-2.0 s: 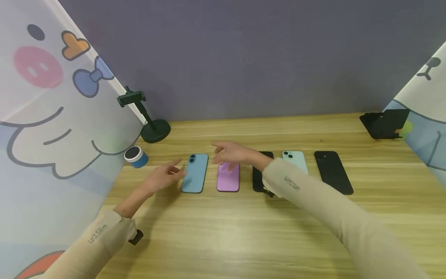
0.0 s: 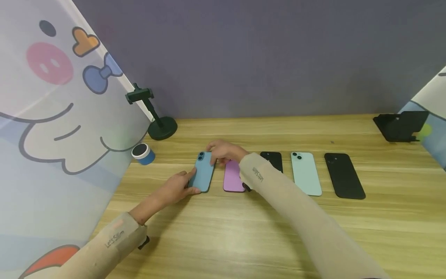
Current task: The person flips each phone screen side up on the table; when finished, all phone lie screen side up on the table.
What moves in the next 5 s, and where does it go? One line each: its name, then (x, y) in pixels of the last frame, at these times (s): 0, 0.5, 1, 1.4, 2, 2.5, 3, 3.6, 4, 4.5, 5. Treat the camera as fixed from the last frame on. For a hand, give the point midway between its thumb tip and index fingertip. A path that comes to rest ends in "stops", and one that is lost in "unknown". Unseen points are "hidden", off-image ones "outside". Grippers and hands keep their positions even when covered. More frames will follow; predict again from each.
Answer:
blue phone: (203, 171) (203, 170) (203, 170) (203, 169) (204, 169) (205, 169) (205, 167) (205, 165) (204, 162) (199, 161) (198, 158)
left hand: (195, 181) (194, 181) (195, 179) (195, 180) (202, 180) (209, 182) (209, 179) (206, 174) (202, 172) (193, 165) (185, 160)
right hand: (206, 159) (205, 156) (205, 155) (206, 155) (207, 155) (207, 155) (208, 153) (206, 150) (205, 146) (207, 145) (209, 149)

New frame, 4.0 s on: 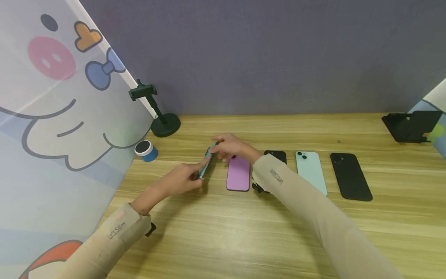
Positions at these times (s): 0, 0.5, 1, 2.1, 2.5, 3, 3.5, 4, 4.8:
blue phone: (208, 160) (202, 160) (201, 157) (206, 157) (207, 162) (206, 166) (206, 167) stops
left hand: (205, 171) (196, 164) (188, 158) (195, 162) (198, 168) (197, 172) (197, 173) (197, 174) (199, 179)
right hand: (209, 144) (211, 143) (212, 147) (213, 146) (213, 151) (212, 156) stops

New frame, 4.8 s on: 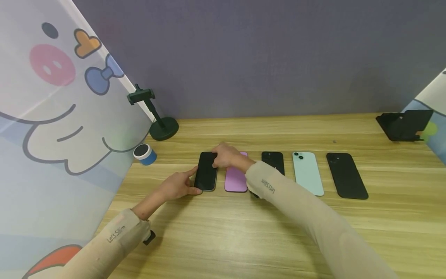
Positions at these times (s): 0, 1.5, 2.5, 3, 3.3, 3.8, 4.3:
left hand: (197, 181) (196, 180) (231, 184) stops
right hand: (210, 159) (211, 160) (241, 156) (241, 159) (241, 160) (241, 156) (240, 156)

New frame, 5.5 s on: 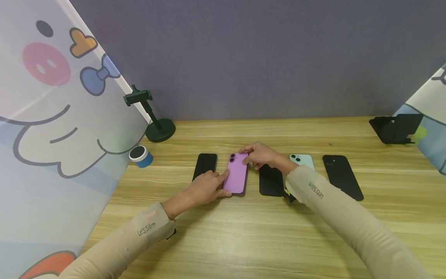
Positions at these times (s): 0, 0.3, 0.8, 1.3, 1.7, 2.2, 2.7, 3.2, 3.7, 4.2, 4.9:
pink phone: (236, 173) (236, 173) (237, 172) (238, 171) (238, 169) (234, 163) (231, 161) (231, 154) (233, 153) (235, 159) (237, 170)
left hand: (229, 185) (231, 185) (244, 185) (245, 185) (243, 181) (233, 171) (225, 164) (222, 157) (224, 158) (226, 164) (230, 177)
right hand: (239, 158) (240, 159) (240, 159) (240, 158) (239, 156) (238, 146) (240, 150) (239, 145) (241, 141) (242, 147) (243, 159)

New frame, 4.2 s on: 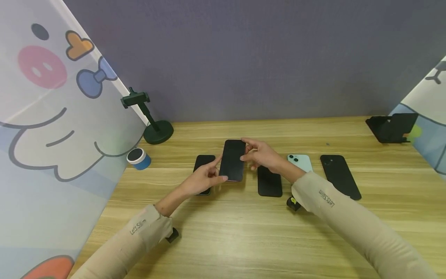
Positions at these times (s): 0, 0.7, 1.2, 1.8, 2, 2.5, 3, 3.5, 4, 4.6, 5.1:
pink phone: (233, 160) (235, 171) (236, 173) (237, 175) (237, 175) (237, 175) (237, 175) (237, 175) (237, 175) (236, 168) (236, 168)
left hand: (224, 165) (228, 178) (229, 180) (230, 182) (230, 182) (230, 184) (230, 185) (230, 186) (230, 186) (254, 175) (264, 185)
right hand: (240, 148) (241, 160) (241, 161) (242, 163) (241, 164) (242, 162) (242, 162) (241, 162) (242, 162) (264, 155) (274, 162)

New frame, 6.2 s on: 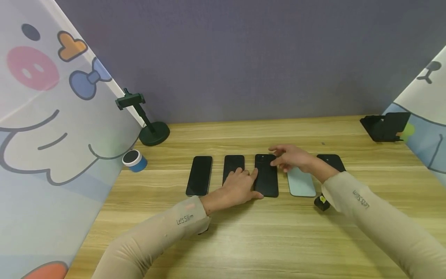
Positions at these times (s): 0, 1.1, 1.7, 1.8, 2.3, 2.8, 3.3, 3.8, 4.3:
left hand: (262, 185) (262, 184) (261, 185) (261, 186) (263, 187) (276, 186) (281, 188) (280, 186) (275, 178)

